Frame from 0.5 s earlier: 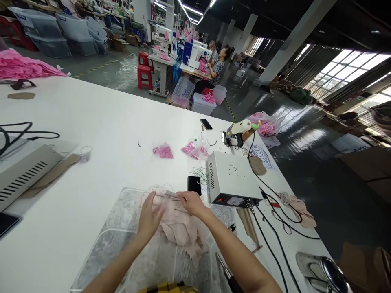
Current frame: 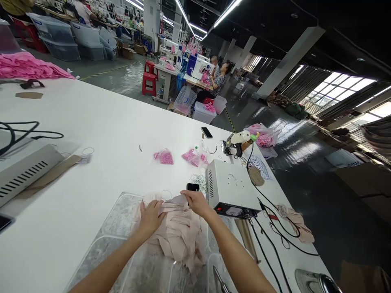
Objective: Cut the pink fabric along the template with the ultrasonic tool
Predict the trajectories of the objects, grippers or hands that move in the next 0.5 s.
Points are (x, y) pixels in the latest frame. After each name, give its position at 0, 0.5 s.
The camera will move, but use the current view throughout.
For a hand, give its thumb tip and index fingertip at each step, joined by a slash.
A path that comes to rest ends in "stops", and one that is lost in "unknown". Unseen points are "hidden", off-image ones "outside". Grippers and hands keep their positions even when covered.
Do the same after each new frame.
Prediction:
white paper template: (173, 201) (159, 191)
left hand: (165, 211)/(163, 202) (144, 200)/(148, 199)
right hand: (181, 196)/(181, 194) (179, 183)/(177, 187)

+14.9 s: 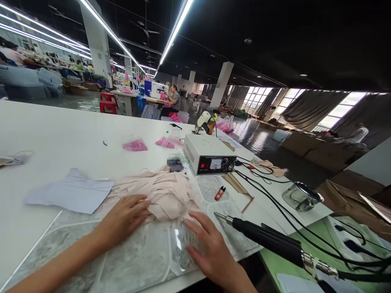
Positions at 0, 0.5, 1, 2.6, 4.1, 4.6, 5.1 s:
bundle of pale pink fabric pieces: (156, 193) (158, 191) (153, 194) (168, 193) (156, 199) (147, 204) (147, 204)
white paper template: (71, 192) (71, 192) (71, 192) (71, 192) (71, 192) (8, 207) (60, 198)
left hand: (145, 214)/(150, 205) (151, 207)/(157, 201) (148, 171)/(147, 169) (166, 188)/(173, 176) (154, 209)/(164, 196) (49, 218)/(60, 198) (93, 179)/(87, 174)
right hand: (192, 246)/(184, 226) (192, 205)/(184, 196) (185, 197)/(180, 191) (174, 204)/(168, 203) (188, 190)/(183, 182) (178, 198)/(171, 189) (182, 201)/(173, 197)

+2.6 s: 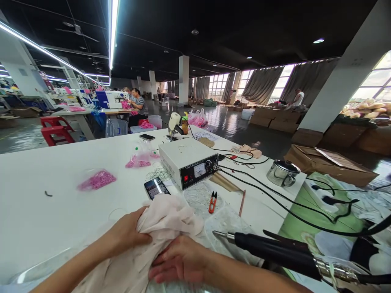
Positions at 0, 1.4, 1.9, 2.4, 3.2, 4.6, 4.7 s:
bundle of pale pink fabric pieces: (153, 240) (140, 252) (130, 264) (130, 264) (130, 264) (129, 267) (129, 268)
left hand: (148, 236)/(154, 211) (138, 275)/(147, 250) outside (31, 269)/(21, 264) (87, 292)/(103, 264) outside/(104, 265) (115, 288)/(127, 253)
right hand: (161, 262)/(154, 260) (176, 226)/(167, 219) (167, 243)/(153, 237) (173, 245)/(160, 245) (175, 246)/(163, 246) (176, 242)/(162, 242) (176, 247)/(160, 245)

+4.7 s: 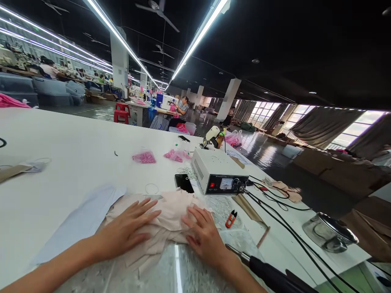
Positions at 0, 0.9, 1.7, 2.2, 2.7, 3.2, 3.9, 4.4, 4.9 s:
bundle of pale pink fabric pieces: (162, 221) (169, 216) stops
single pale pink fabric piece: hidden (172, 213) (158, 257) (142, 269) (141, 269) (143, 265) (145, 259) stops
left hand: (146, 231)/(160, 212) (154, 212)/(159, 215) (130, 256)/(130, 271) unknown
right hand: (192, 232)/(183, 221) (203, 224)/(195, 220) (214, 266)/(201, 267) outside/(200, 263) (201, 269)/(205, 269) (217, 284)/(213, 273) (216, 271)/(219, 276) (228, 292)/(222, 277) (230, 278)/(224, 277)

